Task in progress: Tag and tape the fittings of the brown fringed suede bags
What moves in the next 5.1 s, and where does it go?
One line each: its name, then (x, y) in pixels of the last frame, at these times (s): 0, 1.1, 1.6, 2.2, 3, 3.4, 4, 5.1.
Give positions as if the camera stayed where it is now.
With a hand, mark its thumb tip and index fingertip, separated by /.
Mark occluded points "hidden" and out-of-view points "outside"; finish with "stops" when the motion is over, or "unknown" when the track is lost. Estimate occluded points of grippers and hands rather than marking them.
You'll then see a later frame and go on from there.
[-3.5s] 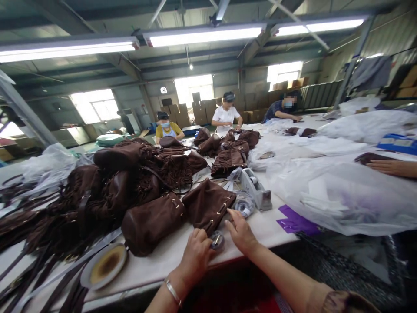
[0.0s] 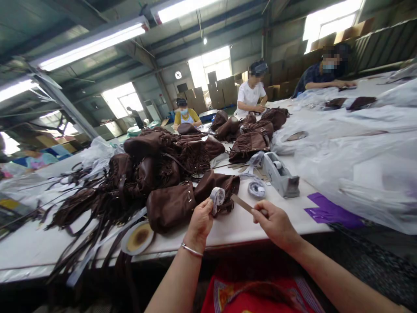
coiled strap wrapped in white paper: (218, 197) (231, 209) (229, 211) (231, 213) (233, 213) (233, 214) (236, 215) (238, 222)
narrow brown paper tag: (242, 203) (224, 206) (225, 208) (224, 209) (225, 210) (224, 211) (228, 212) hidden
left hand: (215, 200)/(219, 199) (230, 217)/(233, 217) (230, 218)/(231, 219) (231, 225)/(232, 221) (232, 223)/(232, 222) (232, 224)/(230, 224) (237, 222)/(232, 223) (241, 227)/(237, 229)
right hand: (253, 210)/(256, 215) (232, 215)/(232, 217) (231, 215)/(233, 218) (230, 217)/(231, 216) (233, 222)/(238, 226) (232, 223)/(238, 228) (244, 229)/(233, 228) (234, 213)/(233, 218)

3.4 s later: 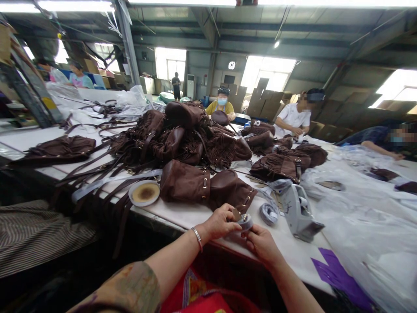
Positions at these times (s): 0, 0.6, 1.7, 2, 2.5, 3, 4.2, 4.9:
coiled strap wrapped in white paper: (245, 222) (247, 224) (247, 232) (246, 232) (241, 228) (245, 232) (244, 227) (248, 227)
left hand: (241, 230)/(237, 229) (246, 231)/(239, 229) (246, 238)/(241, 237) (246, 239)/(241, 237) (246, 238)/(241, 236) (246, 242)/(241, 238) (244, 233)/(242, 235) (250, 233)/(246, 235)
right hand: (241, 229)/(243, 236) (252, 241)/(240, 234) (248, 222)/(245, 225) (247, 223)/(246, 227) (245, 231)/(244, 234) (246, 231)/(245, 234) (249, 236)/(243, 227) (329, 212)/(325, 218)

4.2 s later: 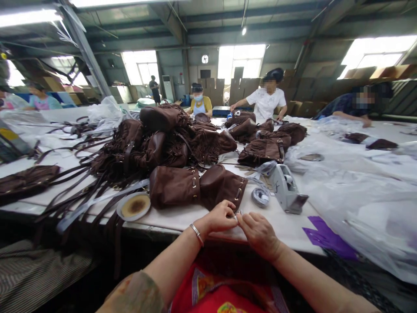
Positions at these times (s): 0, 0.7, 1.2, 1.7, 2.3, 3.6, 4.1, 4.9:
coiled strap wrapped in white paper: (237, 216) (239, 215) (240, 216) (238, 218) (239, 219) (237, 219) (237, 215) (234, 201)
left hand: (237, 221)/(236, 224) (242, 220)/(239, 223) (242, 220)/(239, 224) (240, 221)/(239, 224) (237, 225)/(237, 224) (236, 225)/(236, 225) (236, 219)/(236, 221) (232, 206)/(233, 215)
right hand: (242, 223)/(235, 216) (309, 183)/(307, 189) (305, 192)/(304, 195) (296, 210)/(296, 212) (239, 221)/(242, 233) (236, 220)/(242, 231) (238, 221)/(242, 228) (234, 208)/(236, 217)

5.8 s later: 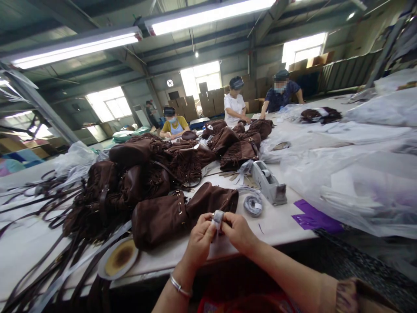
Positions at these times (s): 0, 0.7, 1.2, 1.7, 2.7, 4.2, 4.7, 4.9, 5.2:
brown fringed suede bag: (212, 202) (212, 202) (230, 202) (239, 191) (236, 194) (240, 198) stops
coiled strap wrapped in white paper: (218, 218) (207, 204) (226, 195) hidden hidden (268, 220) stops
coiled strap wrapped in white paper: (253, 205) (253, 205) (225, 193) (197, 181) (188, 193) stops
left hand: (215, 224)/(221, 234) (207, 206)/(208, 207) (223, 198)/(231, 191) unknown
right hand: (220, 223)/(218, 227) (248, 218)/(246, 219) (241, 171)/(229, 179) (221, 210)/(208, 209) (247, 216)/(234, 200) (237, 229)/(242, 235) (238, 242)/(243, 251) (238, 243)/(242, 253) (251, 230)/(250, 236)

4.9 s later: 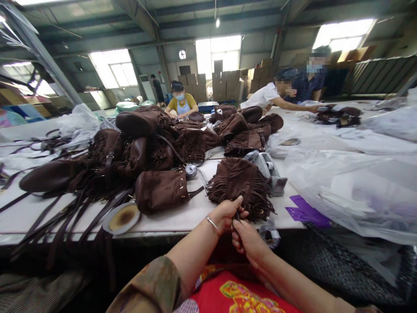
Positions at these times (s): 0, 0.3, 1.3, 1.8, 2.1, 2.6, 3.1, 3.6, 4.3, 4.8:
brown fringed suede bag: (239, 185) (238, 185) (223, 182) (222, 181) (220, 181) (221, 183) (219, 184) (220, 183) (222, 184) (223, 185)
small white tissue sheet: hidden hidden hidden hidden hidden (301, 213) (232, 208) (234, 221) (228, 220) (226, 209)
right hand: (232, 220)/(234, 229) (246, 212)/(243, 217) (356, 234)/(354, 237) unknown

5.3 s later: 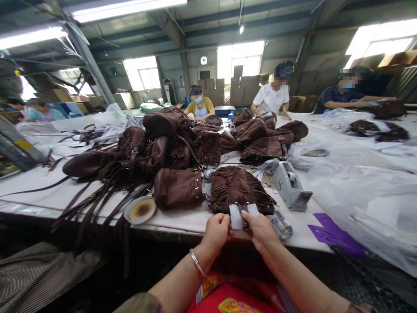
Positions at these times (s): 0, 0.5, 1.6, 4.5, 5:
small white tissue sheet: (242, 216) (247, 213) (241, 214) (229, 223) (229, 222)
left hand: (231, 214)/(233, 223) (247, 206)/(248, 217) (242, 211)/(245, 219) (235, 216)/(232, 228) (235, 216)/(233, 227)
right hand: (243, 210)/(244, 211) (244, 213)/(243, 218) (242, 225)/(238, 212) (303, 180)/(302, 187) (310, 192)/(308, 196)

